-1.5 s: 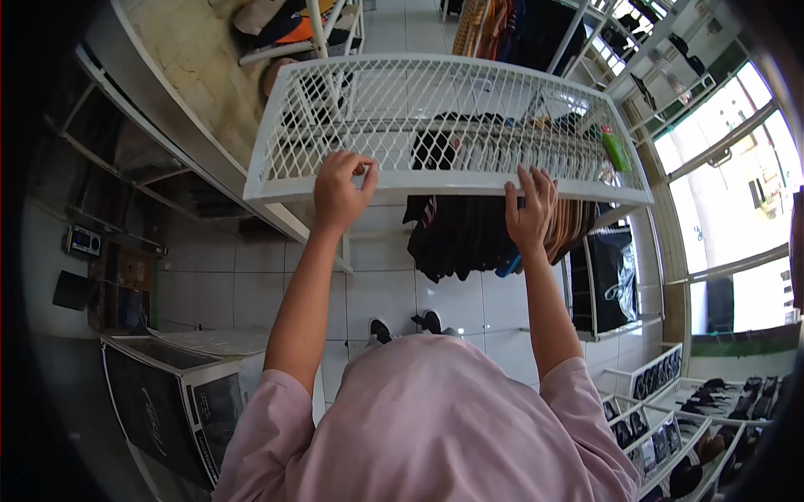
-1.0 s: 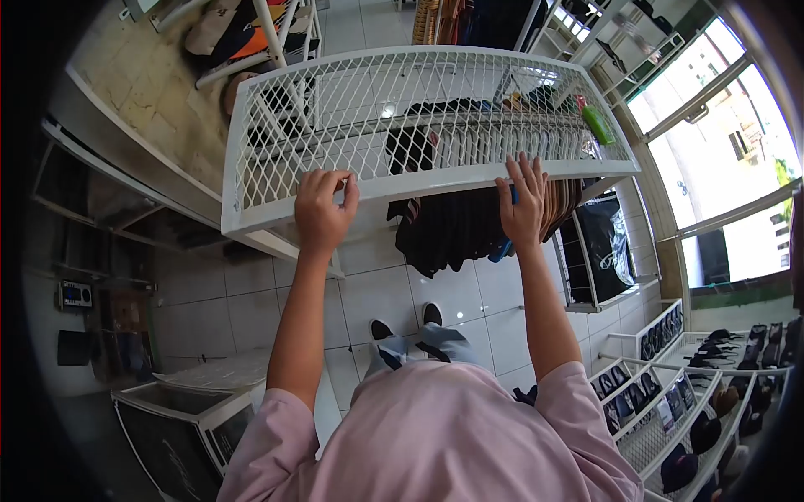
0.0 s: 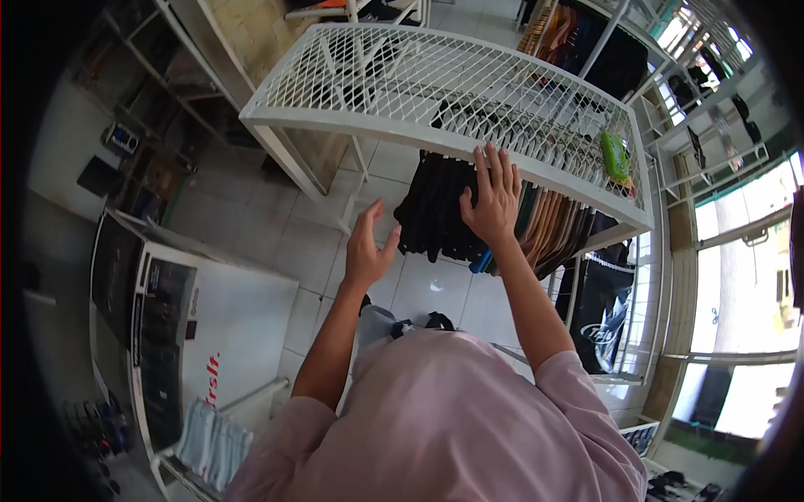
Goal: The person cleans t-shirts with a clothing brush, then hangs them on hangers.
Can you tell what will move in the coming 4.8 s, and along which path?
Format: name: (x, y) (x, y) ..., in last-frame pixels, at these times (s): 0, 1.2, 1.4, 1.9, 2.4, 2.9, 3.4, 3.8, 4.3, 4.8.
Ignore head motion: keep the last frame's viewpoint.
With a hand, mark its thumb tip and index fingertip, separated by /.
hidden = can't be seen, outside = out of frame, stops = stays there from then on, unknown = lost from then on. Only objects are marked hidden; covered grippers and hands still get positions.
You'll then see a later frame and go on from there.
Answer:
black plastic Trslt mailer bag: (603, 311) (603, 311) (603, 311) (603, 311) (607, 309) (639, 317) (666, 233) (468, 77) (427, 69) (425, 77)
left hand: (396, 228)/(380, 200) (530, 327)/(531, 315) (563, 343)/(561, 334) (593, 308)/(574, 308) (593, 311)/(572, 306) (641, 317)/(635, 309) (657, 240)/(659, 222) (451, 28)/(456, 17) (442, 41)/(446, 22) (314, 81)/(311, 82)
right hand: (474, 190)/(479, 149) (553, 356)/(557, 354) (587, 349)/(590, 348) (618, 328)/(624, 330) (631, 329)/(630, 331) (661, 343)/(657, 343) (688, 275)/(692, 278) (523, 98)/(572, 95) (456, 120)/(459, 104) (500, 104)/(501, 105)

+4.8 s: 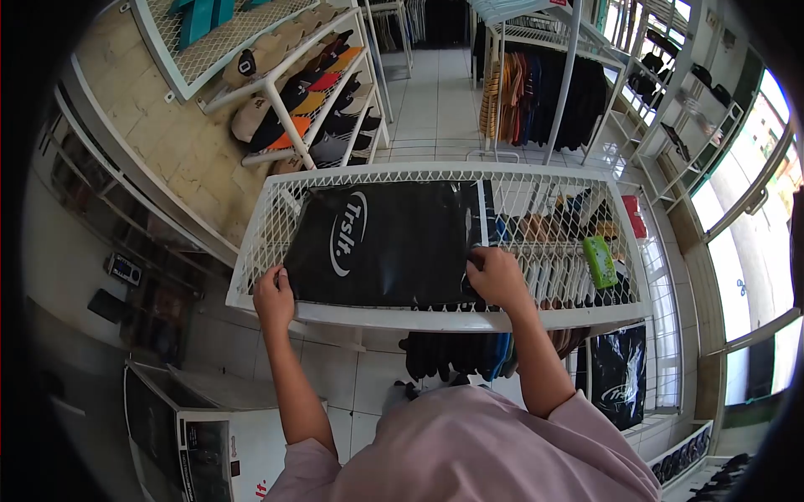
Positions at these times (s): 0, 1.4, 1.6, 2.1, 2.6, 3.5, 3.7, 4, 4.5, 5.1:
black plastic Trslt mailer bag: (387, 245) (311, 262) (313, 264) (309, 275) (288, 293) (206, 397) (193, 422) (159, 442) (146, 414) (160, 425)
black S&C print t-shirt: (491, 233) (447, 242) (457, 247) (428, 252) stops
left hand: (282, 271)/(280, 268) (206, 284)/(207, 279) (208, 293)/(209, 287) (216, 302)/(216, 299) (228, 342)/(229, 338) (211, 439)/(208, 422) (197, 466)/(189, 452) (141, 473)/(138, 467) (126, 445)/(129, 444) (145, 456)/(146, 460)
right hand: (468, 265)/(470, 260) (469, 256)/(491, 231) (418, 257)/(441, 228) (364, 362)/(381, 356) (296, 325)/(304, 329) (195, 405)/(178, 400) (166, 399)/(155, 390) (118, 394)/(116, 390) (116, 373)/(119, 368) (132, 391)/(130, 373)

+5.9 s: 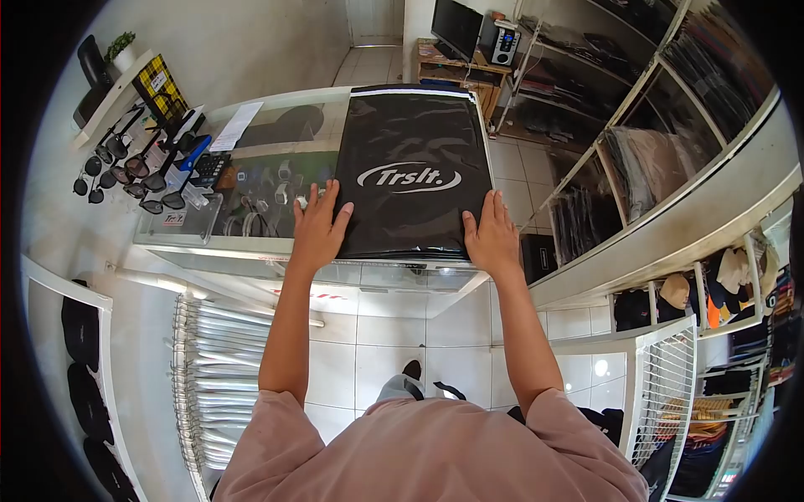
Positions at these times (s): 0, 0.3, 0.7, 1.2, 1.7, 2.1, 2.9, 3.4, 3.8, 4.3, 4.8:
black plastic Trslt mailer bag: (411, 171) (410, 173) (428, 166) stops
black S&C print t-shirt: (658, 471) (658, 471) (658, 471) (658, 471) (658, 471) (658, 471) outside (632, 499) (627, 496) (627, 492) (651, 498)
left hand: (347, 205)/(333, 183) (351, 209)/(335, 183) (345, 216)/(338, 184) (347, 262)/(353, 241) (349, 265)/(350, 237) (479, 360)/(486, 334) (656, 491)/(663, 487) (665, 458)/(670, 448) (618, 492)/(624, 477) (655, 473)/(653, 466) (703, 465)/(700, 457)
right hand: (466, 213)/(493, 191) (470, 217)/(498, 195) (462, 231)/(487, 195) (464, 262)/(465, 238) (468, 262)/(471, 236) (526, 367)/(555, 343) outside outside outside outside outside

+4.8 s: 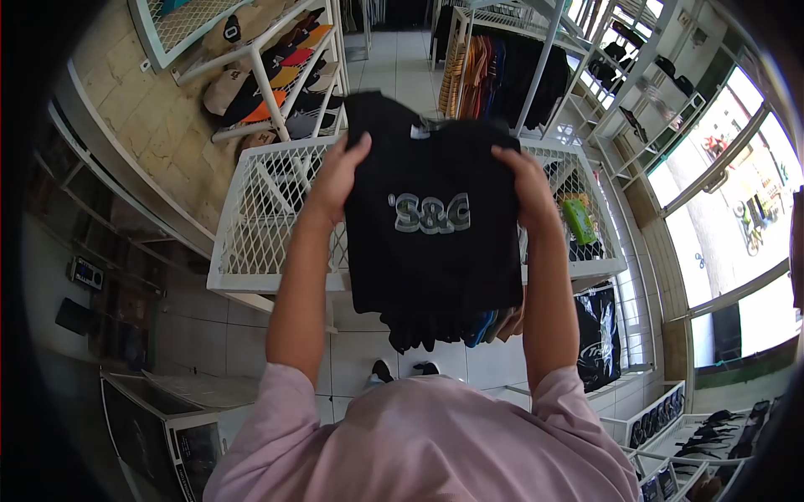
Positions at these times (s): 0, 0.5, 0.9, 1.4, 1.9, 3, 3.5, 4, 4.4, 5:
black S&C print t-shirt: (432, 216) (425, 201) (426, 182) (423, 175) (425, 213) (432, 235) (448, 233) (402, 224) (407, 224) (406, 217)
left hand: (368, 132)/(373, 131) (379, 192)/(344, 183) (381, 227)/(368, 173) (366, 207)/(352, 207) (359, 171)/(344, 175) (375, 305)/(355, 267) (482, 171)/(467, 168) (388, 151)/(406, 152) (384, 157)/(399, 151) (360, 173)/(352, 175)
right hand: (495, 148)/(486, 149) (484, 200)/(496, 193) (487, 228)/(493, 175) (491, 202)/(503, 208) (503, 168)/(509, 175) (488, 313)/(502, 302) (475, 300)/(489, 301) (427, 317)/(428, 292) (429, 134)/(429, 132) (429, 148)/(434, 150)

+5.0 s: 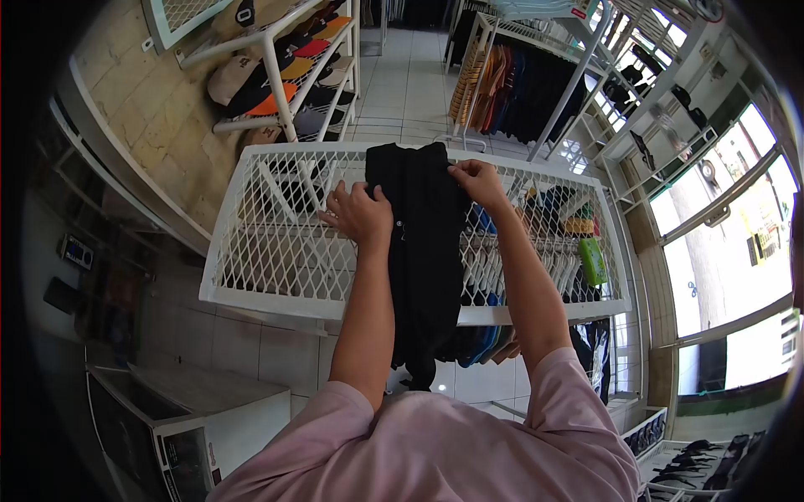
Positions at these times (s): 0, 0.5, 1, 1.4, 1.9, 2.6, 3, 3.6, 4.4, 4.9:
black S&C print t-shirt: (421, 245) (421, 239) (435, 242) (432, 248) (429, 260) (427, 262) (443, 245) (465, 244) (410, 251) (414, 254)
left hand: (374, 190)/(364, 190) (326, 158)/(320, 157) (359, 201)/(344, 194) (352, 331)/(345, 332) (303, 331)/(314, 321) (369, 361)/(353, 340) (394, 382)/(384, 348) (424, 182)/(399, 176) (269, 167)/(258, 158) (324, 328)/(328, 322)
right hand: (450, 169)/(453, 171) (532, 141)/(528, 143) (536, 183)/(542, 171) (494, 268)/(500, 279) (527, 247)/(515, 252) (388, 185)/(411, 175) (411, 147)/(419, 146) (477, 185)/(488, 183) (468, 181)/(481, 185) (540, 319)/(551, 318)

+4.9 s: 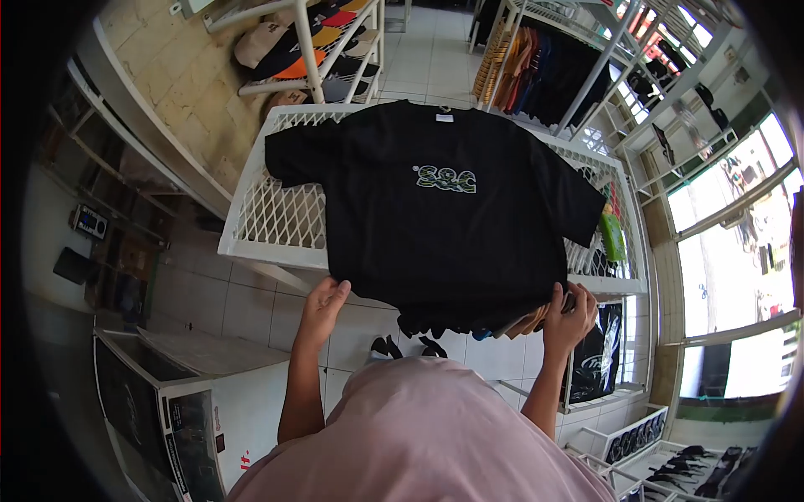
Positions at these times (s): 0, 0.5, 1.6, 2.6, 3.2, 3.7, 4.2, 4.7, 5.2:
black S&C print t-shirt: (442, 211) (440, 231) (437, 216) (441, 206) (444, 205) (450, 223) (444, 220) stops
left hand: (347, 282)/(350, 278) (330, 293)/(345, 276) (317, 144)/(333, 142) (354, 125)/(353, 131) (316, 248)/(314, 261) (319, 285)/(327, 292) (374, 367)/(367, 358) (319, 473)/(314, 468) outside
right hand: (561, 287)/(571, 286) (571, 289)/(568, 294) (583, 186)/(565, 187) (548, 155)/(549, 161) (558, 280)/(576, 253) (564, 315)/(591, 282) (496, 348)/(498, 329) (333, 441)/(319, 435) outside

